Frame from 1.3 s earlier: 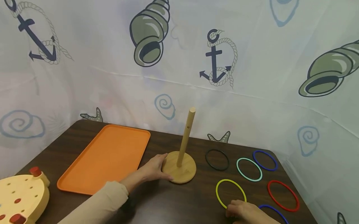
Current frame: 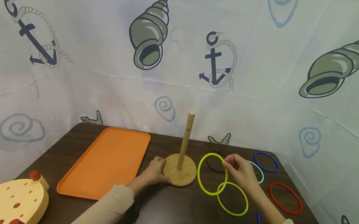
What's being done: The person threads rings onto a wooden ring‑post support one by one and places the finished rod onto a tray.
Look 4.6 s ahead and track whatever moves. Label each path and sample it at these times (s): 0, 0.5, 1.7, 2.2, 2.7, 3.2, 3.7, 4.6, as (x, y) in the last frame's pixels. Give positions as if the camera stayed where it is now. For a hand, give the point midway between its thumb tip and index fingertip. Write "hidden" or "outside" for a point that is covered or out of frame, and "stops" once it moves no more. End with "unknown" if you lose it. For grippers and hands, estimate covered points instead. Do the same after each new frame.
yellow ring: (213, 174) (202, 135) (184, 163) (181, 169) stops
right hand: (219, 163) (209, 131) (192, 158) (190, 164) (189, 164) (188, 164) (195, 165) (229, 176)

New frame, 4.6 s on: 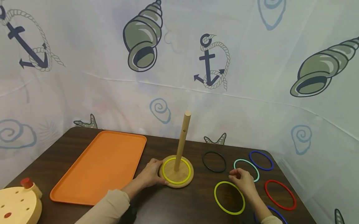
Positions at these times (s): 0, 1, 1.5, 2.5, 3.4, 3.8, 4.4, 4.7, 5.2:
yellow ring: (229, 198) (229, 198) (224, 195) (218, 178) (211, 147) (205, 134) (192, 126) (187, 129) (183, 153)
right hand: (225, 175) (228, 185) (228, 185) (222, 168) (216, 138) (211, 127) (199, 119) (194, 122) (189, 144)

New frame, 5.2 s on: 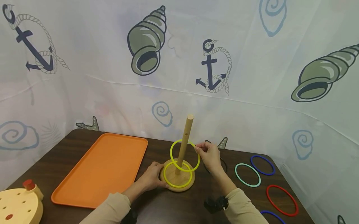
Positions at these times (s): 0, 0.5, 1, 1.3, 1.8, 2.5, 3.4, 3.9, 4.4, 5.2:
yellow ring: (185, 156) (182, 170) (180, 172) stops
right hand: (191, 147) (189, 162) (185, 163) (185, 163) (184, 164) (184, 165) (189, 165) (214, 171) (250, 189) (262, 209)

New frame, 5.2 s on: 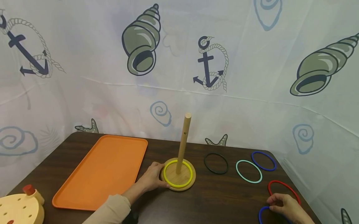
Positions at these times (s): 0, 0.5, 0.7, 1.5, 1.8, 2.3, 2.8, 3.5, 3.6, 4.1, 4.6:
blue ring: (273, 219) (268, 218) (264, 217) (251, 211) (246, 205) (238, 191) (231, 170) (217, 146) (214, 142) (199, 131) (187, 132)
right hand: (264, 206) (259, 204) (257, 204) (252, 200) (247, 194) (241, 179) (233, 160) (221, 136) (219, 133) (205, 122) (193, 126)

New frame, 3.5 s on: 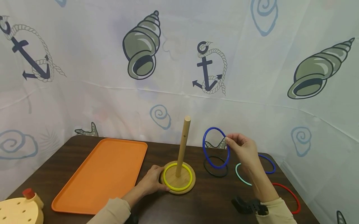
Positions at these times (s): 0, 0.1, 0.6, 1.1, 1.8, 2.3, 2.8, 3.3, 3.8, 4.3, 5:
blue ring: (217, 148) (214, 144) (198, 134) (187, 135) (181, 170) (180, 174) stops
right hand: (220, 138) (218, 135) (204, 124) (193, 128) (187, 163) (186, 167) (184, 166) (184, 167) (184, 167) (185, 167) (190, 165)

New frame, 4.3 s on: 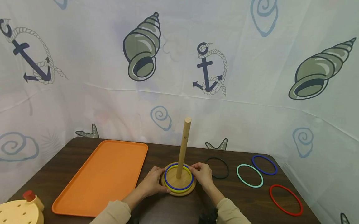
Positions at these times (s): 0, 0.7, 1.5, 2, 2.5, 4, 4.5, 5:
right hand: (185, 168) (191, 166) (212, 161) (222, 160) (222, 160) (220, 164) (220, 164) (221, 159)

